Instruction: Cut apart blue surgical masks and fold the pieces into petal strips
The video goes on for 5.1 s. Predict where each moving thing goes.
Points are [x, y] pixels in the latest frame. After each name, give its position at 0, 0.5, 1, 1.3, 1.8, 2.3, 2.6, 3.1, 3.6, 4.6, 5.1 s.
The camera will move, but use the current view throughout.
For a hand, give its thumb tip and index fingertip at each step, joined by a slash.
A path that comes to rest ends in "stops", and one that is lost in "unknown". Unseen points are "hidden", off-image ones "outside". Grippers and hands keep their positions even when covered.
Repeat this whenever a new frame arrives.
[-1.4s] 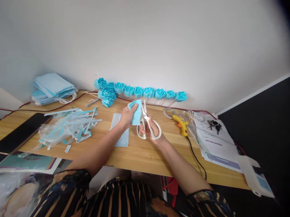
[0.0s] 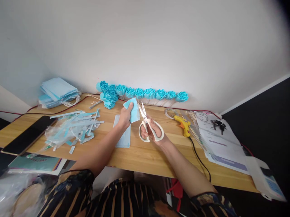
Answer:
white-handled scissors: [148, 123] [147, 123] [148, 122] [149, 122] [150, 121] [150, 122] [150, 122] [149, 122] [162, 115] [177, 128] [177, 128]
blue mask piece: [133, 110] [133, 109] [136, 112] [138, 114] [140, 116] [141, 116] [141, 115] [140, 115] [140, 115] [145, 121] [152, 111]
left hand: [133, 102]/[133, 105] [132, 102]/[133, 105] [137, 104]/[137, 108] [141, 107]/[139, 112] [143, 108]/[141, 113] [144, 109]/[141, 114] [143, 109]/[141, 113] [143, 108]/[141, 112] [143, 108]/[141, 112] [150, 116]/[146, 120] [145, 110]/[141, 115]
right hand: [150, 118]/[142, 120] [148, 119]/[140, 114] [149, 118]/[141, 112] [151, 117]/[142, 113] [152, 118]/[145, 111] [153, 118]/[145, 113] [153, 118]/[144, 114] [152, 119]/[144, 113] [165, 111]/[156, 108] [146, 109]/[146, 112] [163, 106]/[161, 106]

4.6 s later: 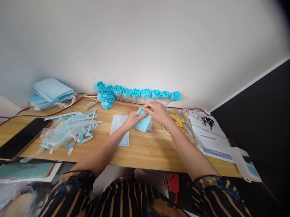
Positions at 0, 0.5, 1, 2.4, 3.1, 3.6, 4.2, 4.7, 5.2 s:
blue mask piece: [143, 120] [149, 110] [150, 112] [147, 113] stops
left hand: [147, 115]/[143, 118] [142, 110]/[138, 114] [143, 110]/[139, 113] [141, 108]/[137, 111] [141, 108]/[138, 111] [141, 106]/[137, 111] [138, 105]/[136, 109] [139, 106]/[137, 109] [139, 107]/[136, 109]
right hand: [144, 108]/[143, 111] [159, 105]/[157, 105] [160, 107]/[158, 109] [157, 109]/[156, 114] [158, 109]/[157, 115] [159, 110]/[157, 115] [163, 106]/[153, 110] [156, 109]/[155, 112] [157, 110]/[155, 112]

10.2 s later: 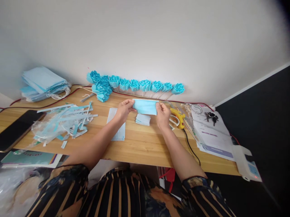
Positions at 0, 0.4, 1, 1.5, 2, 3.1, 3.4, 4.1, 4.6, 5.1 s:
blue mask piece: [145, 107] [145, 107] [145, 107] [144, 107] [142, 107] [143, 106] [142, 106] [130, 104] [125, 106] [125, 106]
small stack of folded mask pieces: [143, 120] [143, 120] [143, 120] [143, 120] [143, 120] [143, 120] [143, 120] [143, 120] [142, 119] [147, 109]
left hand: [136, 99]/[134, 104] [136, 100]/[134, 103] [136, 100]/[134, 103] [136, 99]/[134, 103] [133, 99]/[132, 102] [135, 98]/[132, 103] [133, 98]/[131, 103] [122, 96]/[122, 96] [141, 111]/[140, 100] [142, 110]/[141, 104]
right hand: [158, 103]/[156, 108] [157, 103]/[155, 109] [157, 103]/[157, 109] [157, 103]/[156, 110] [153, 105]/[152, 107] [154, 105]/[153, 109] [153, 105]/[153, 110] [145, 116]/[144, 113] [146, 117]/[144, 115] [147, 112]/[147, 98]

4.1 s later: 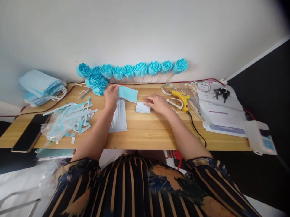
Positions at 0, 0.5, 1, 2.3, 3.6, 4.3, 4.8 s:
blue mask piece: [128, 94] [122, 97] stops
small stack of folded mask pieces: [143, 108] [142, 107] [144, 96] [142, 102] [142, 103] [141, 101] [142, 97]
left hand: [117, 87]/[118, 87] [139, 99]/[137, 88] [140, 98]/[138, 92] [141, 103]/[141, 106] [140, 104]/[141, 107] [140, 103]/[140, 105] [137, 101]/[136, 93]
right hand: [145, 104]/[144, 100] [146, 105]/[144, 103] [146, 99]/[144, 85] [145, 98]/[144, 90] [145, 99]/[146, 98] [141, 100]/[144, 87] [144, 97]/[145, 97]

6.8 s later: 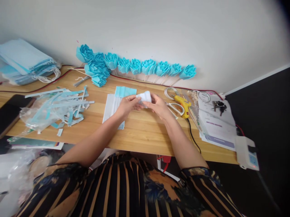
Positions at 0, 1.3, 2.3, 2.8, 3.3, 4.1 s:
small stack of folded mask pieces: [144, 99] [146, 102] [148, 98] [148, 103] [149, 99] [145, 101]
left hand: [143, 97]/[142, 101] [133, 90]/[134, 90] [144, 99]/[141, 101] [135, 93]/[137, 93] [148, 101]/[144, 98] [141, 102]/[141, 102]
right hand: [143, 102]/[144, 96] [150, 103]/[144, 98] [148, 97]/[148, 95] [152, 105]/[148, 102] [148, 98]/[149, 98] [144, 104]/[145, 101]

